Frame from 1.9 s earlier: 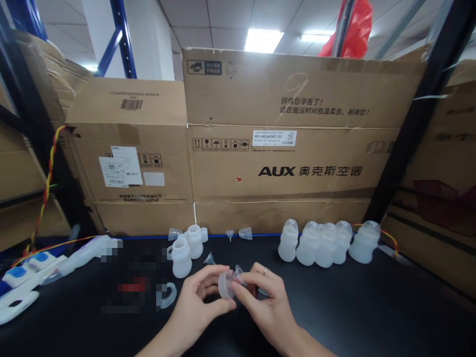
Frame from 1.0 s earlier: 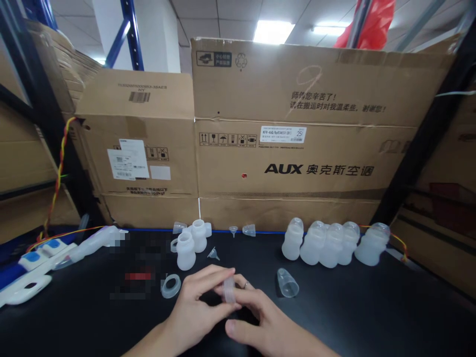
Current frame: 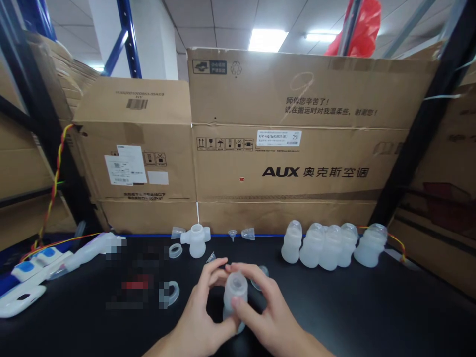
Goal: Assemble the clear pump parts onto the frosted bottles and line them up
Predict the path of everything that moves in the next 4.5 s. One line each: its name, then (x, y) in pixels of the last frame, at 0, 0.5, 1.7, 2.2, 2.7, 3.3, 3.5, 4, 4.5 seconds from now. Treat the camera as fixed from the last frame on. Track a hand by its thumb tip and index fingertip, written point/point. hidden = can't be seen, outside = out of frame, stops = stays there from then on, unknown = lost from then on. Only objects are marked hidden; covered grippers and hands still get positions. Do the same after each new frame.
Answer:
frosted screw collar ring: (237, 286) (235, 307) (244, 293) (228, 271) (243, 287) (243, 285) (242, 285) (254, 252) hidden
clear silicone nipple: (237, 281) (237, 300) (251, 293) (228, 263) (244, 278) (243, 275) (243, 274) hidden hidden
frosted bottle: (234, 308) (232, 333) (224, 304) (230, 290) (242, 308) (241, 304) (240, 302) (252, 264) (274, 249)
clear dome cap: (261, 275) (261, 275) hidden (276, 290) (253, 264) (244, 273) (243, 273) (255, 242) (277, 230)
left hand: (238, 304)/(225, 263) (232, 334)/(235, 265) (232, 311)/(231, 273) (233, 284)/(226, 263) (246, 308)/(248, 278) (245, 309)/(249, 278) (243, 308)/(248, 279) (226, 290)/(230, 272) (218, 284)/(221, 271)
right hand: (235, 298)/(234, 268) (240, 333)/(224, 295) (235, 292)/(248, 299) (265, 269)/(276, 277) (259, 271)/(253, 254) (235, 325)/(245, 261) (234, 324)/(244, 264) (253, 262)/(259, 232) (265, 253)/(263, 230)

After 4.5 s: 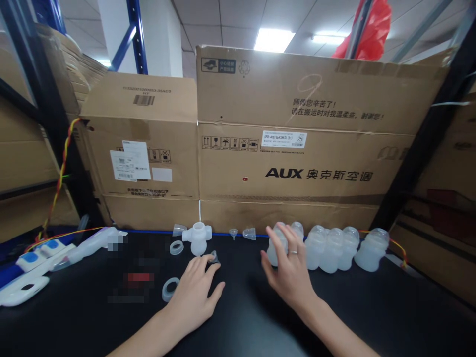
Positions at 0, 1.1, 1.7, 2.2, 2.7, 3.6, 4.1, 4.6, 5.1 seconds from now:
frosted screw collar ring: (170, 290) hidden hidden (240, 285) (243, 288) (233, 280) (245, 266) (242, 276) (242, 277)
clear silicone nipple: (214, 257) (241, 285) (240, 282) (240, 279) (241, 280) (238, 274) (251, 265) (245, 271) (245, 271)
frosted bottle: (199, 240) (199, 240) (199, 240) (199, 240) (199, 240) (199, 240) (226, 272) (239, 298) (240, 299)
left hand: (218, 282)/(222, 269) (215, 263)/(219, 263) unknown
right hand: (267, 253)/(266, 230) (244, 285)/(235, 285) unknown

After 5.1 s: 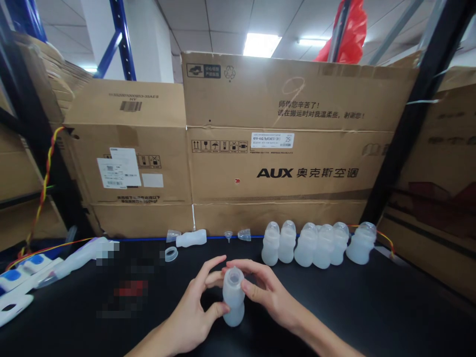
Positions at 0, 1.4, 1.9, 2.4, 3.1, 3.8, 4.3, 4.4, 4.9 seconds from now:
frosted screw collar ring: (234, 280) (230, 283) (232, 295) (241, 303) (211, 266) (222, 282) (227, 278) (232, 271) hidden
clear silicone nipple: (234, 274) (233, 276) (240, 292) (229, 276) (218, 262) (231, 276) (235, 271) hidden hidden
frosted bottle: (234, 302) (223, 298) (215, 300) (233, 308) (203, 273) (206, 309) (212, 291) (218, 285) (262, 267)
clear dome cap: (244, 235) (244, 235) (244, 235) (244, 235) (239, 252) (231, 275) (235, 270) (240, 264) (262, 247)
left hand: (228, 306)/(225, 260) (225, 306)/(239, 285) (221, 308)/(227, 267) (226, 310)/(238, 295) (209, 276)/(210, 264) (221, 292)/(226, 289) (232, 296)/(230, 273) (228, 289)/(228, 265) (201, 267)/(198, 251)
right hand: (240, 285)/(228, 267) (235, 308)/(226, 274) (231, 305)/(223, 284) (231, 282)/(239, 304) (240, 256)/(233, 242) (226, 289)/(222, 271) (223, 279)/(226, 264) (229, 269)/(232, 256) (253, 248)/(253, 236)

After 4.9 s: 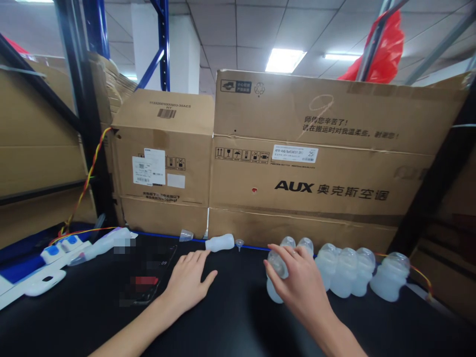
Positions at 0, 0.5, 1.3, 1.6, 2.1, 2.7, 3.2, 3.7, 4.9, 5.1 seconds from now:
frosted bottle: (276, 282) (274, 281) (282, 271) stops
frosted screw collar ring: hidden hidden (208, 259) (214, 266) (227, 282) (235, 292) (237, 302) (241, 296) (247, 282) (247, 286)
clear silicone nipple: (239, 244) (239, 244) (241, 248) (242, 249) (237, 281) (231, 292) (231, 302) (239, 294) (252, 281) (250, 284)
frosted bottle: (221, 243) (221, 243) (221, 243) (221, 243) (221, 243) (221, 243) (221, 243) (215, 247) (226, 283) (230, 293)
left hand: (212, 270)/(211, 254) (209, 274)/(216, 270) (216, 265)/(217, 255) (222, 274)/(224, 258) (236, 295)/(235, 273) (238, 307)/(241, 283) (248, 320)/(246, 294) (220, 271)/(219, 246) (220, 263)/(228, 288) (220, 270)/(230, 323)
right hand: (268, 260)/(268, 247) (273, 253)/(272, 242) (237, 251)/(238, 238) (235, 247)/(240, 247) (236, 286)/(234, 276) (245, 284)/(236, 262) (240, 334)/(237, 261) (240, 310)/(233, 283) (246, 292)/(243, 268) (252, 296)/(243, 269)

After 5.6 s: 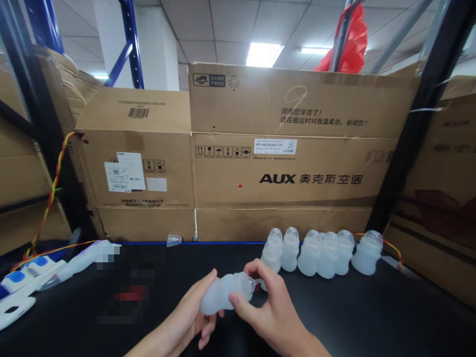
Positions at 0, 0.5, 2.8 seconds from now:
frosted screw collar ring: (243, 287) (246, 285) (214, 276)
clear silicone nipple: (254, 284) hidden (207, 269)
clear dome cap: (174, 240) (174, 240) (195, 252)
left hand: (216, 270)/(226, 298) (216, 315)/(214, 270) (195, 255)/(201, 245)
right hand: (231, 293)/(244, 286) (242, 267)/(245, 291) (222, 302)/(223, 274)

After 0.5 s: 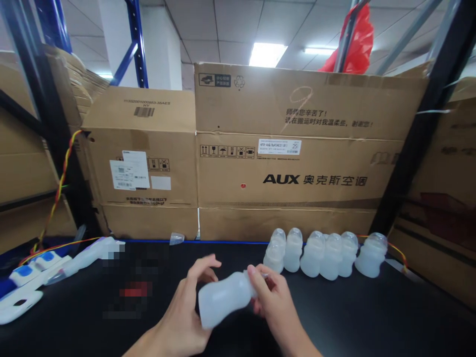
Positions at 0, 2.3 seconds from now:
frosted screw collar ring: (251, 284) (218, 274)
frosted bottle: (225, 299) (231, 288)
clear dome cap: (177, 238) (199, 250)
left hand: (220, 312)/(219, 268) (199, 253)/(204, 243)
right hand: (246, 265)/(249, 290) (225, 300)/(226, 273)

